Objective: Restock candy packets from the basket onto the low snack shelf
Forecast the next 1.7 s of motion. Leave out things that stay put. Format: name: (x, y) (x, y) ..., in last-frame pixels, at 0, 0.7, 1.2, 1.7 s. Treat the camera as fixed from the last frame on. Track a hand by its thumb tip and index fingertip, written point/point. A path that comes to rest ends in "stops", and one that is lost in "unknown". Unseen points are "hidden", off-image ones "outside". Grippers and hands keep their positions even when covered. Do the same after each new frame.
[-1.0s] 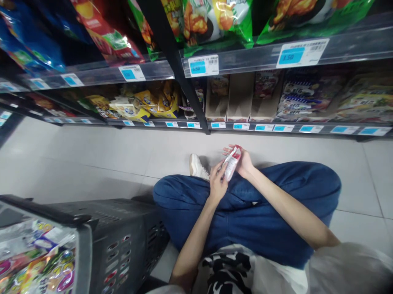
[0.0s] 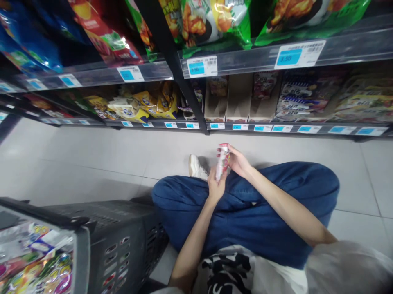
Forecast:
red gummy candy packet: (222, 162) (224, 159) (249, 96) hidden
left hand: (225, 172)/(222, 163) (216, 164)/(225, 165) (228, 168)/(236, 171) (230, 170)/(237, 175)
right hand: (227, 145)/(223, 146) (220, 158)/(220, 155) (251, 96)/(256, 95) unknown

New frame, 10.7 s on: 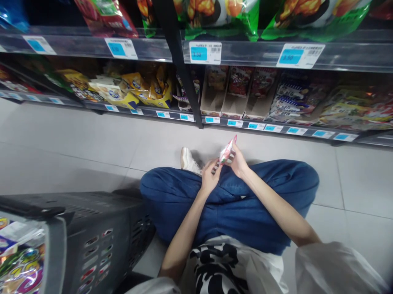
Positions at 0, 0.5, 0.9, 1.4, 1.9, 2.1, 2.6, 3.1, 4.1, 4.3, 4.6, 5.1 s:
pink peach gummy packet: (227, 151) (227, 154) (226, 154) (227, 155) (225, 154) (221, 156) (216, 154) (229, 150) (288, 119) (298, 114) (317, 103) hidden
left hand: (222, 166)/(222, 159) (223, 173)/(230, 168) (222, 172)/(230, 167) (224, 172)/(228, 163) (221, 165)/(218, 158) (209, 158)/(215, 157) (199, 158)/(209, 157) (221, 166)/(224, 159) (234, 175)/(236, 170) stops
right hand: (234, 140)/(229, 146) (234, 142)/(216, 146) (233, 143)/(215, 148) (232, 146)/(217, 151) (225, 146)/(226, 146) (226, 143)/(225, 147) (226, 144)/(227, 146) (219, 158)/(228, 143) unknown

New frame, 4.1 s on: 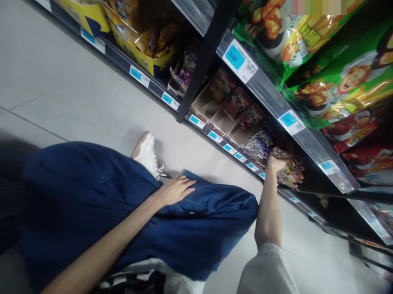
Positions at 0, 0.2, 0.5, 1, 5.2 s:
pink peach gummy packet: (255, 157) (262, 157) (273, 156) hidden hidden

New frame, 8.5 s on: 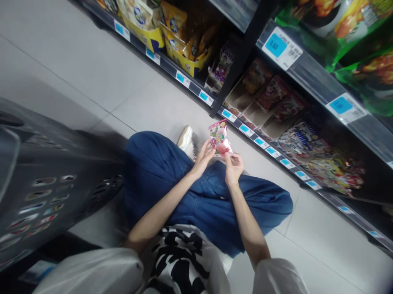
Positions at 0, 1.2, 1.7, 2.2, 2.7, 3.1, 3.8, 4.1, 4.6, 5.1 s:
pink peach gummy packet: (220, 139) (212, 145) (214, 143) (222, 143) (218, 145) (222, 149) (231, 147) (231, 151) (333, 176) (333, 160)
left hand: (215, 149)/(212, 138) (199, 141)/(217, 143) (207, 147)/(209, 139) (210, 149)/(207, 143) (217, 154)/(216, 148) (215, 157)/(217, 153) (223, 163)/(224, 151) (221, 164)/(225, 153) (224, 171)/(230, 168) (225, 171)/(229, 171)
right hand: (227, 153)/(228, 156) (205, 166)/(206, 158) (215, 162)/(219, 154) (217, 158)/(220, 158) (217, 158)/(221, 153) (217, 158)/(229, 146) (221, 150)/(244, 142) (219, 152)/(241, 141) (317, 167)/(335, 175) (317, 152)/(342, 159)

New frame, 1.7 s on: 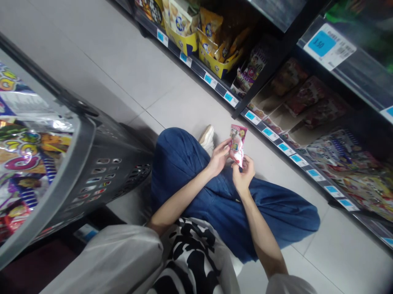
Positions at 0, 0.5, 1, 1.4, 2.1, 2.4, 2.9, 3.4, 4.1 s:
pink peach gummy packet: (237, 145) (244, 145) (240, 147) (243, 151) (254, 150) (254, 154) (382, 198) (382, 179) hidden
left hand: (230, 147)/(232, 140) (232, 150)/(229, 144) (239, 155)/(237, 150) (235, 158)/(237, 155) (243, 165)/(245, 154) (241, 166)/(246, 155) (244, 174)/(250, 171) (244, 174)/(248, 175) (243, 174)/(246, 174)
right hand: (236, 163)/(241, 156) (238, 160)/(240, 160) (237, 160)/(241, 155) (237, 159)/(251, 149) (243, 152)/(268, 146) (241, 154)/(265, 145) (359, 185)/(384, 198) (360, 166)/outside (334, 168)/(372, 168)

